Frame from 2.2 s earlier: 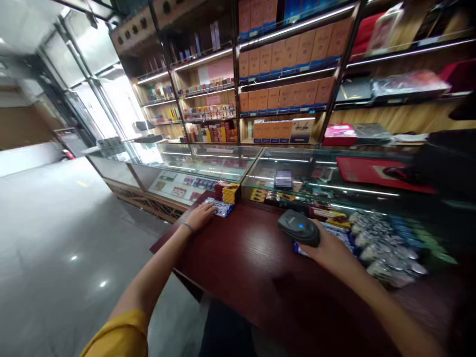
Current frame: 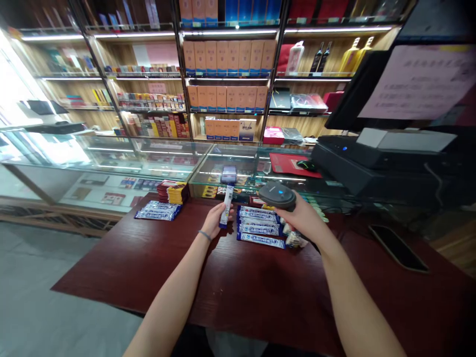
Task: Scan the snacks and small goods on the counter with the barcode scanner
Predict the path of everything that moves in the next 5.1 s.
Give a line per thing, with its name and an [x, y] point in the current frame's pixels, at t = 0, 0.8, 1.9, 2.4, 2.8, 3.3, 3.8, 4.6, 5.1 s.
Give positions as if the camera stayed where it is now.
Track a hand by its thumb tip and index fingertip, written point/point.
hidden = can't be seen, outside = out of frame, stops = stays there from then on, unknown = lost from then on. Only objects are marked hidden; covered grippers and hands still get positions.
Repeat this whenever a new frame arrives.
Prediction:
black handheld barcode scanner: [277, 195] [262, 205] [252, 210] [253, 210] [267, 202] [298, 195] [309, 192] [256, 212] [249, 218]
blue and white snack stick packet: [226, 206] [228, 203] [155, 217] [154, 217] stops
blue and white snack stick packet: [257, 210] [257, 210] [257, 210] [257, 210] [257, 210] [257, 210] [258, 210] [215, 208] [216, 207]
left hand: [228, 205]/[230, 204] [227, 201]/[231, 201] [149, 221]/[159, 215] [149, 222]/[159, 214] [191, 221]/[199, 212] [256, 219]/[260, 212] [260, 221]/[263, 217] [214, 206]/[217, 206] [214, 206]/[218, 205]
right hand: [274, 208]/[276, 194] [263, 218]/[262, 201] [251, 222]/[252, 204] [252, 221]/[253, 202] [267, 215]/[265, 200] [297, 210]/[294, 203] [305, 208]/[308, 207] [257, 225]/[256, 205] [250, 231]/[249, 215]

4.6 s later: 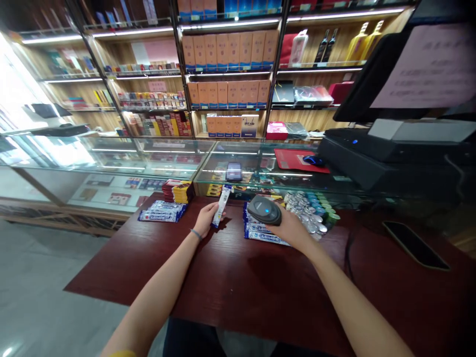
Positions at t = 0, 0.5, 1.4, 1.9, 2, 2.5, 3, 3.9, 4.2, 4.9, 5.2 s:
black handheld barcode scanner: [265, 210] [257, 217] [248, 225] [247, 227] [247, 227] [266, 210] [308, 199] [295, 213] [262, 232] [260, 225] [255, 220]
blue and white snack stick packet: [222, 206] [222, 206] [166, 223] [155, 225] [154, 225] [153, 221] stops
red and yellow snack box: hidden hidden hidden hidden hidden hidden [275, 198] [246, 207] [228, 210] [215, 202] [177, 185]
left hand: [221, 205]/[223, 204] [221, 204]/[224, 203] [161, 228]/[169, 220] [148, 226]/[159, 219] [148, 226]/[159, 219] [208, 220]/[214, 211] [269, 204]/[276, 199] [240, 202]/[243, 204] [222, 211]/[224, 211] [212, 204]/[211, 203] [175, 190]/[178, 185]
right hand: [266, 224]/[264, 203] [259, 229]/[257, 213] [249, 238]/[249, 224] [248, 238]/[248, 225] [250, 237]/[249, 223] [266, 222]/[267, 206] [304, 209]/[304, 203] [291, 223]/[292, 209] [267, 248]/[263, 229] [260, 237]/[259, 222] [255, 231]/[255, 218]

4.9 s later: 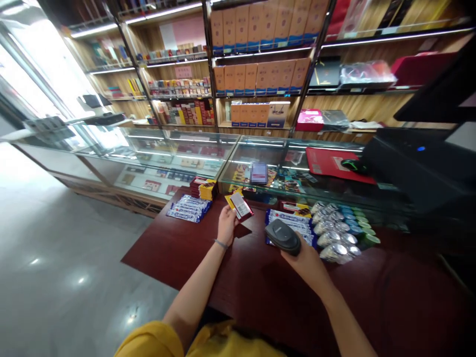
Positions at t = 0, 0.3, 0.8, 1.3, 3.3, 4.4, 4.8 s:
black handheld barcode scanner: [283, 237] [279, 231] [274, 225] [290, 227] [332, 237] [277, 236] [280, 235]
red and yellow snack box: [239, 205] [204, 186] [203, 182] stops
red and yellow snack box: [295, 207] [295, 207] [295, 207] [295, 207] [298, 202] [245, 207] [246, 209]
left hand: [236, 208]/[234, 206] [203, 191]/[205, 186] [200, 189]/[206, 183] [219, 197]/[223, 186] [291, 205]/[293, 199] [244, 211]/[241, 206] [248, 213]/[245, 206]
right hand: [283, 249]/[283, 234] [278, 242]/[278, 228] [273, 236]/[274, 222] [287, 238]/[290, 221] [325, 248]/[330, 232] [278, 246]/[279, 233] [280, 247]/[281, 234]

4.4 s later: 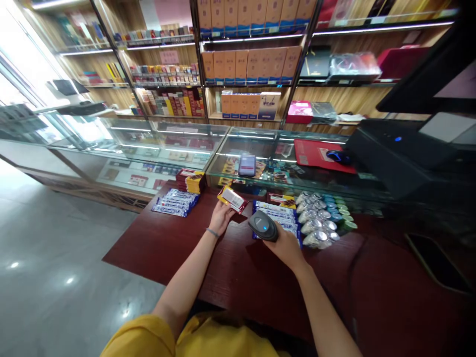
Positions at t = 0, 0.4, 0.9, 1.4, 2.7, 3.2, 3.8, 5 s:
black handheld barcode scanner: [263, 226] [266, 225] [268, 224] [267, 222] [269, 217] [292, 215] [319, 233] [280, 219]
red and yellow snack box: [232, 199] [233, 201] [216, 191] [186, 172] [190, 174] stops
blue and white snack stick packet: [274, 205] [274, 205] [274, 205] [274, 205] [274, 205] [274, 205] [279, 209] [236, 205]
left hand: [231, 203]/[228, 199] [235, 205]/[232, 198] [214, 193]/[212, 191] [183, 174]/[182, 169] [191, 181]/[195, 175] [230, 195]/[233, 186] [279, 225]/[282, 223] [237, 204]/[240, 204]
right hand: [264, 236]/[266, 224] [266, 237]/[267, 224] [267, 234]/[270, 222] [267, 231]/[269, 221] [266, 225]/[269, 213] [289, 226]/[293, 211] [314, 244]/[318, 229] [276, 228]/[280, 213]

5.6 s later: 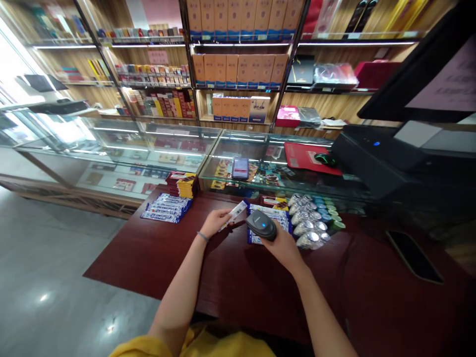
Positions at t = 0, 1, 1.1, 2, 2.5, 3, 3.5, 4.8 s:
black handheld barcode scanner: [262, 225] [250, 224] [245, 224] [239, 226] [284, 234] [309, 245] [301, 245] [262, 225]
blue and white snack stick packet: [233, 215] [192, 209] [181, 214] [160, 219] stops
blue and white snack stick packet: [273, 246] [273, 246] [273, 246] [273, 246] [273, 246] [281, 245] [256, 225] [217, 203]
left hand: [234, 215]/[237, 212] [188, 214]/[194, 208] [175, 219]/[182, 214] [181, 220]/[187, 214] [257, 232]/[262, 224] [275, 246]/[278, 239] [254, 218]/[256, 219] [220, 207]/[217, 197]
right hand: [262, 236]/[264, 222] [249, 235]/[251, 223] [244, 235]/[246, 224] [240, 237]/[242, 226] [283, 247]/[285, 231] [307, 258]/[308, 242] [299, 258]/[303, 242] [263, 238]/[265, 222]

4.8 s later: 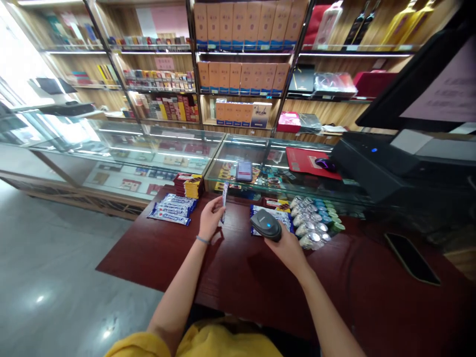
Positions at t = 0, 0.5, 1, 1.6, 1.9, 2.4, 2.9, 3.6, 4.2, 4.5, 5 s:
black handheld barcode scanner: [266, 225] [236, 224] [215, 228] [225, 228] [251, 230] [299, 239] [309, 245] [286, 237] [280, 232] [265, 227] [236, 225]
blue and white snack stick packet: [224, 203] [180, 219] [166, 222] stops
blue and white snack stick packet: [275, 237] [275, 237] [275, 237] [275, 237] [275, 237] [275, 237] [278, 233] [257, 219] [248, 209] [215, 198] [175, 200]
left hand: [226, 207]/[223, 198] [176, 222]/[183, 214] [167, 226]/[174, 217] [179, 228]/[183, 217] [214, 225]/[218, 214] [268, 238]/[274, 228] [276, 238]/[278, 236] [257, 216]/[258, 217] [250, 208]/[246, 204] [213, 205]/[214, 197] [173, 204]/[179, 200]
right hand: [267, 237]/[269, 222] [237, 234]/[239, 224] [217, 240]/[218, 229] [226, 240]/[228, 228] [253, 243]/[254, 229] [298, 252]/[301, 237] [307, 257]/[311, 242] [286, 250]/[289, 235] [279, 244]/[283, 232] [265, 237]/[268, 226] [236, 234]/[239, 224]

